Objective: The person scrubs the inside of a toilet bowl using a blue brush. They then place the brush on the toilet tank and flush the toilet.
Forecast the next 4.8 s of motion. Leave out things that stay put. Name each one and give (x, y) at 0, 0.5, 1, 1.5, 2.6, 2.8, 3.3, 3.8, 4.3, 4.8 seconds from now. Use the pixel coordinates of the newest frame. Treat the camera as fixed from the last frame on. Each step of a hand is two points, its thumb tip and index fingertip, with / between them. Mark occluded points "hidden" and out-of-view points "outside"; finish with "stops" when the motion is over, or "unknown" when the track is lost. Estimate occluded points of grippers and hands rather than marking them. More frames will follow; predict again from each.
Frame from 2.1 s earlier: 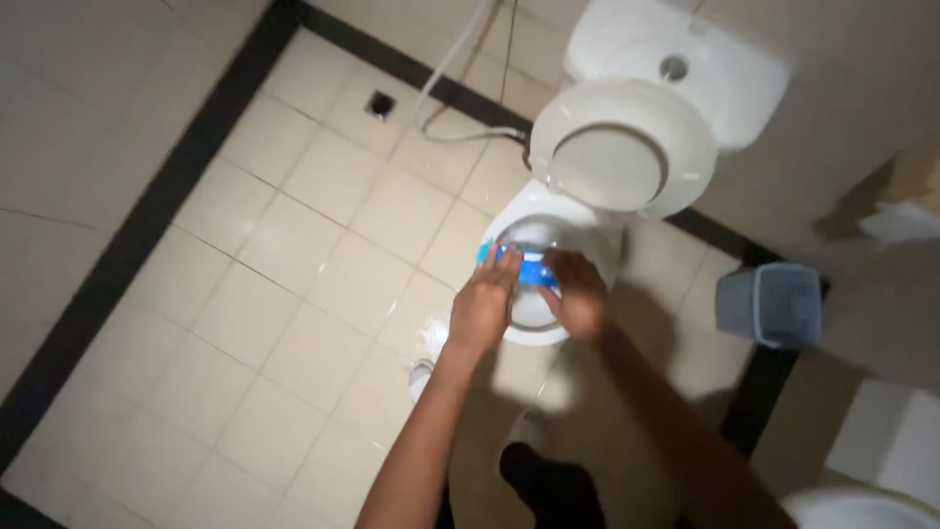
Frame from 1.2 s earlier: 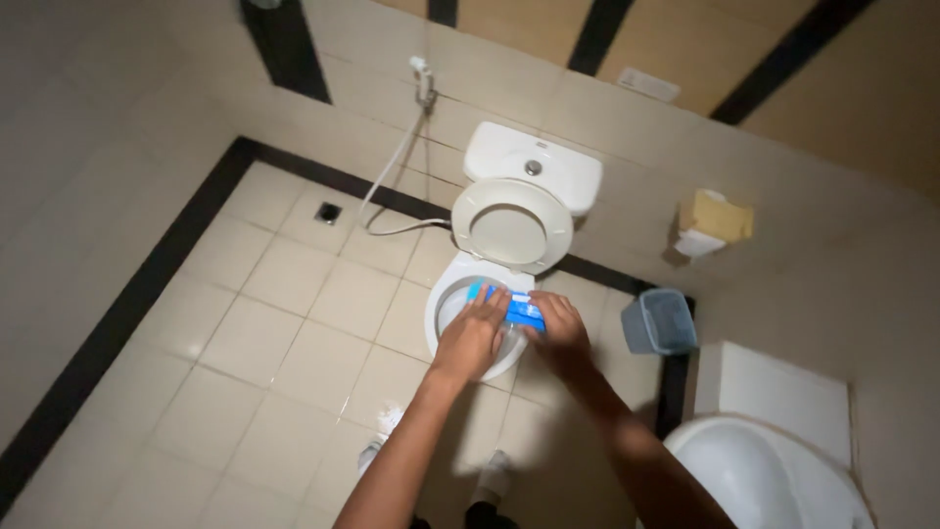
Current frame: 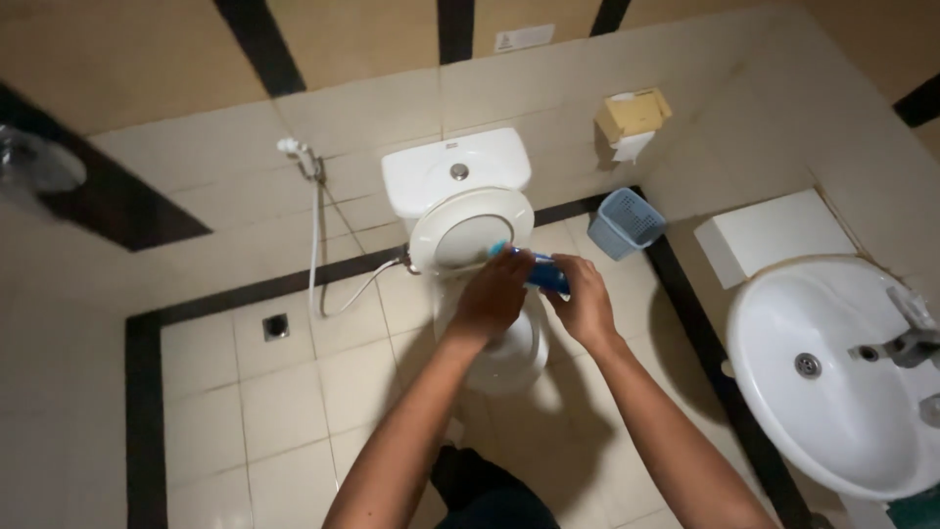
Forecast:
blue scrub brush: (533, 269) (537, 233) (527, 217) (499, 225) (526, 249) (535, 248) (526, 295) (530, 342) (524, 344) (505, 308)
left hand: (519, 289)/(530, 259) (518, 241)/(532, 219) (510, 214)/(530, 210) (480, 215)/(502, 218) (505, 242)/(528, 242) (512, 243)/(535, 239) (509, 303)/(531, 289) (521, 347)/(537, 335) (520, 344)/(533, 337) (500, 311)/(510, 299)
right hand: (545, 292)/(554, 261) (538, 251)/(552, 231) (524, 231)/(540, 212) (493, 239)/(513, 218) (521, 261)/(540, 244) (530, 260)/(547, 241) (522, 310)/(536, 294) (522, 354)/(536, 338) (517, 355)/(530, 341) (500, 319)/(509, 303)

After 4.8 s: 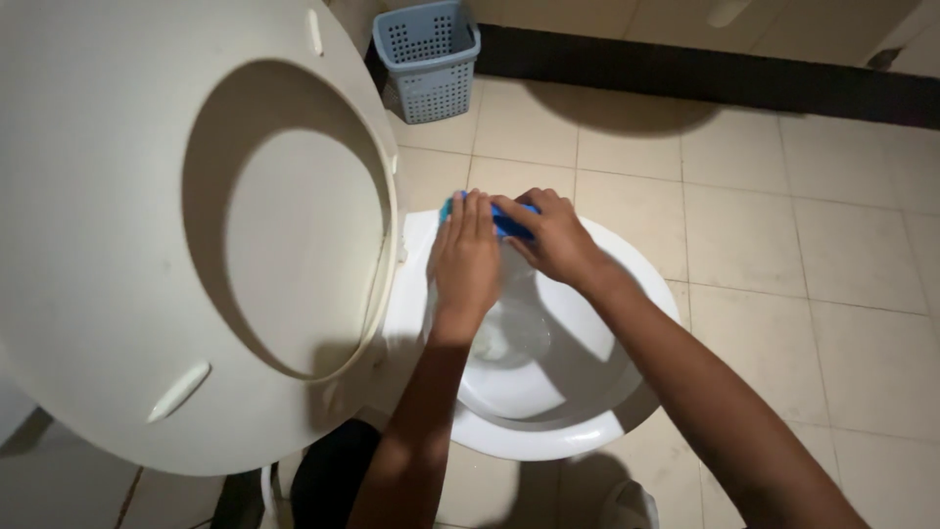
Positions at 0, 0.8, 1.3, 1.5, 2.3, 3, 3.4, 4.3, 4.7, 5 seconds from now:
blue scrub brush: (495, 216) (635, 244) (653, 269) (642, 256) (478, 216) (564, 212) (648, 257) (646, 242) (559, 210) (489, 225)
left hand: (495, 230)/(482, 195) (626, 254)/(629, 219) (642, 282)/(650, 246) (632, 266)/(639, 232) (488, 234)/(467, 197) (565, 229)/(555, 192) (644, 268)/(643, 231) (636, 250)/(644, 215) (552, 219)/(551, 185) (490, 241)/(476, 202)
right hand: (512, 241)/(494, 197) (651, 276)/(642, 225) (662, 304)/(661, 254) (652, 285)/(649, 239) (494, 237)/(479, 200) (582, 237)/(566, 198) (661, 289)/(655, 240) (654, 269)/(656, 223) (572, 238)/(564, 192) (505, 253)/(488, 208)

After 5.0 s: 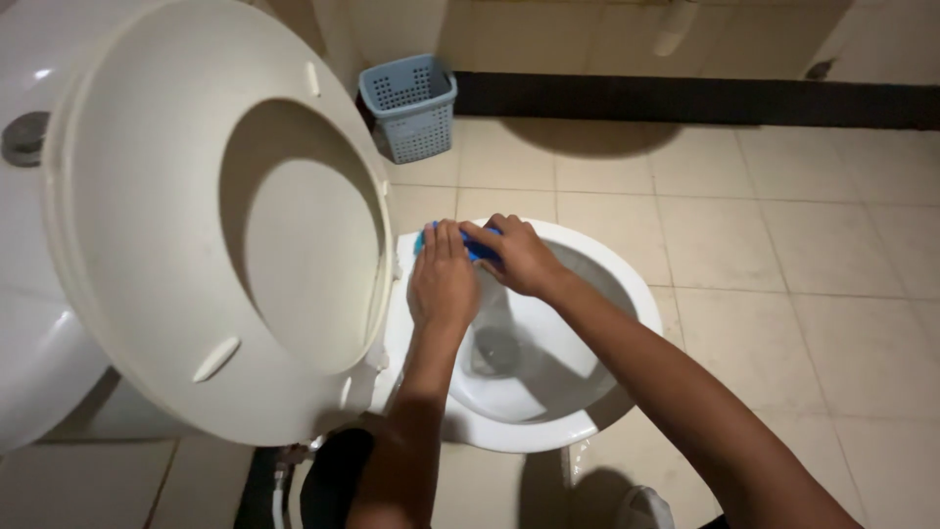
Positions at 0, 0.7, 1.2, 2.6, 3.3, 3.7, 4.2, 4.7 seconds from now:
blue scrub brush: (464, 241) (514, 223) (603, 262) (532, 217) (440, 228) (524, 218) (602, 239) (632, 286)
left hand: (468, 257)/(451, 222) (508, 238)/(503, 202) (595, 275)/(595, 239) (533, 233)/(521, 196) (440, 244)/(423, 210) (523, 235)/(513, 197) (588, 257)/(594, 216) (626, 300)/(628, 264)
right hand: (482, 265)/(461, 225) (531, 245)/(511, 206) (620, 290)/(603, 248) (544, 242)/(532, 199) (461, 247)/(434, 210) (544, 240)/(522, 201) (620, 261)/(604, 222) (645, 317)/(637, 270)

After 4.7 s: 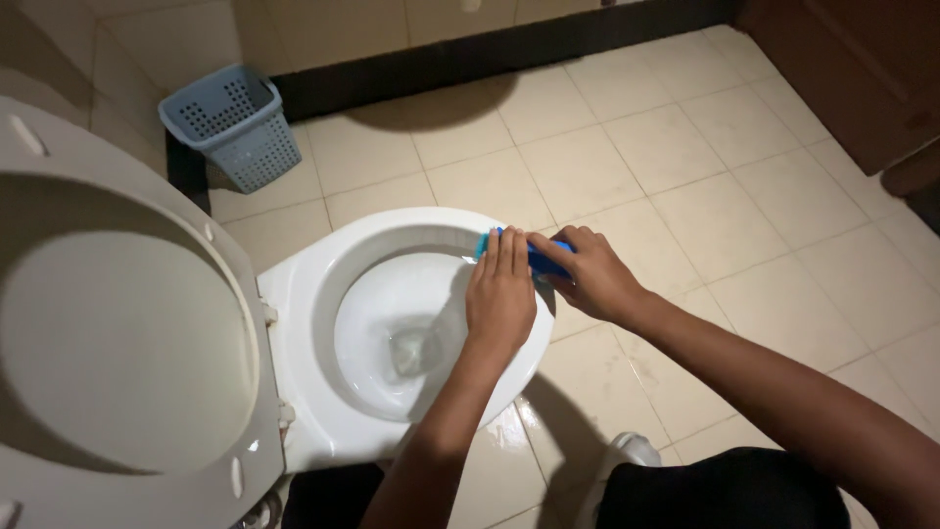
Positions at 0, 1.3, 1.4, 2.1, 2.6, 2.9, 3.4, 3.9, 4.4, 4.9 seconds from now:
blue scrub brush: (529, 253) (305, 273) (302, 273) (443, 213) (521, 253) (522, 252) (450, 210) (338, 259) (335, 240) (432, 244)
left hand: (528, 268)/(519, 231) (333, 285)/(278, 261) (332, 285)/(276, 260) (445, 237)/(425, 194) (519, 279)/(510, 231) (520, 279)/(512, 231) (451, 227)/(433, 190) (356, 280)/(313, 248) (347, 257)/(307, 229) (440, 262)/(407, 232)
right hand: (551, 278)/(528, 236) (337, 283)/(289, 257) (335, 282)/(286, 256) (468, 233)/(439, 197) (543, 280)/(520, 237) (546, 275)/(520, 234) (472, 232)/(445, 192) (372, 270)/(327, 244) (372, 248)/(323, 227) (463, 251)/(423, 227)

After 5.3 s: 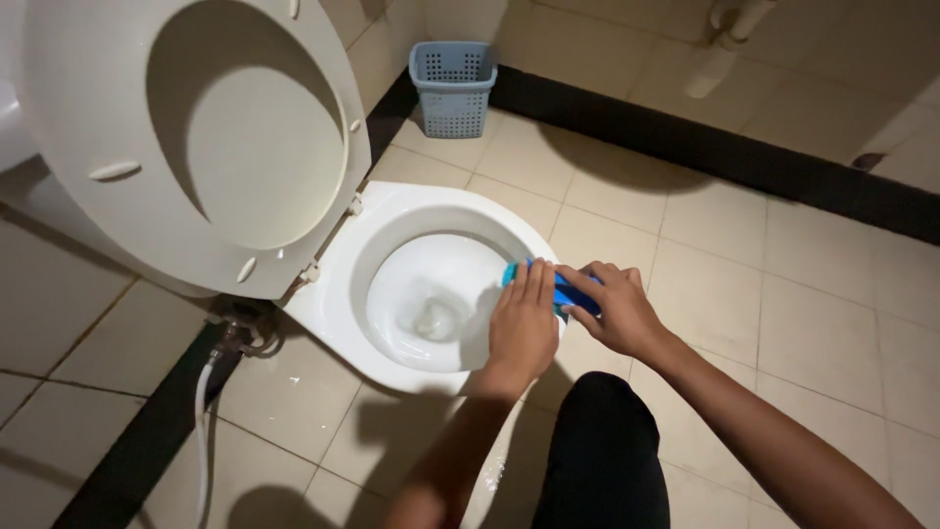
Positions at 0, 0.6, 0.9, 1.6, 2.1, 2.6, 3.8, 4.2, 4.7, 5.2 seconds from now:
blue scrub brush: (555, 287) (545, 226) (530, 198) (428, 181) (462, 180) (526, 223) (508, 184) (448, 173) (417, 174) (493, 178)
left hand: (553, 314)/(548, 263) (542, 238)/(539, 199) (527, 212)/(523, 173) (425, 198)/(418, 162) (463, 196)/(453, 159) (525, 245)/(517, 201) (514, 200)/(501, 158) (452, 193)/(437, 152) (425, 195)/(406, 155) (506, 196)/(485, 157)
right hand: (568, 311)/(558, 267) (555, 246)/(552, 203) (540, 220)/(534, 177) (446, 201)/(427, 162) (479, 202)/(461, 160) (541, 246)/(528, 205) (518, 204)/(510, 161) (462, 194)/(447, 153) (436, 194)/(414, 156) (506, 201)/(492, 160)

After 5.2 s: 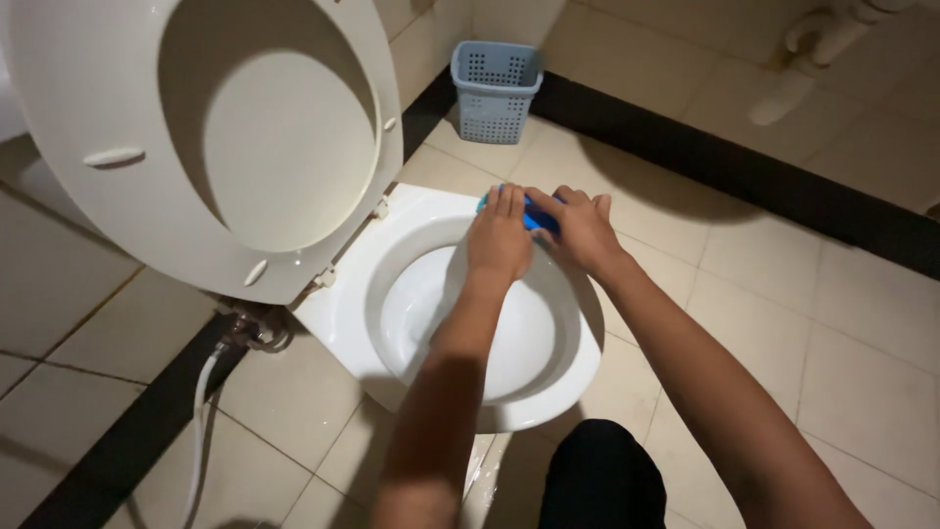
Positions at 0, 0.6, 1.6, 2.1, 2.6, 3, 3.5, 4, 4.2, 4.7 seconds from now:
blue scrub brush: (524, 210) (552, 278) (577, 327) (576, 373) (585, 317) (577, 274) (556, 229) (551, 222) (566, 236) (575, 242)
left hand: (537, 229)/(517, 186) (543, 301)/(544, 254) (563, 338)/(572, 298) (566, 402)/(570, 347) (575, 327)/(582, 288) (568, 284)/(573, 246) (547, 243)/(551, 205) (543, 235)/(544, 196) (560, 250)/(562, 211) (570, 260)/(576, 215)
right hand: (537, 237)/(526, 192) (571, 308)/(555, 262) (585, 357)/(586, 307) (587, 403)/(582, 353) (595, 344)/(595, 293) (585, 301)/(587, 255) (564, 256)/(565, 211) (561, 249)/(556, 203) (572, 264)/(573, 216) (578, 270)/(585, 224)

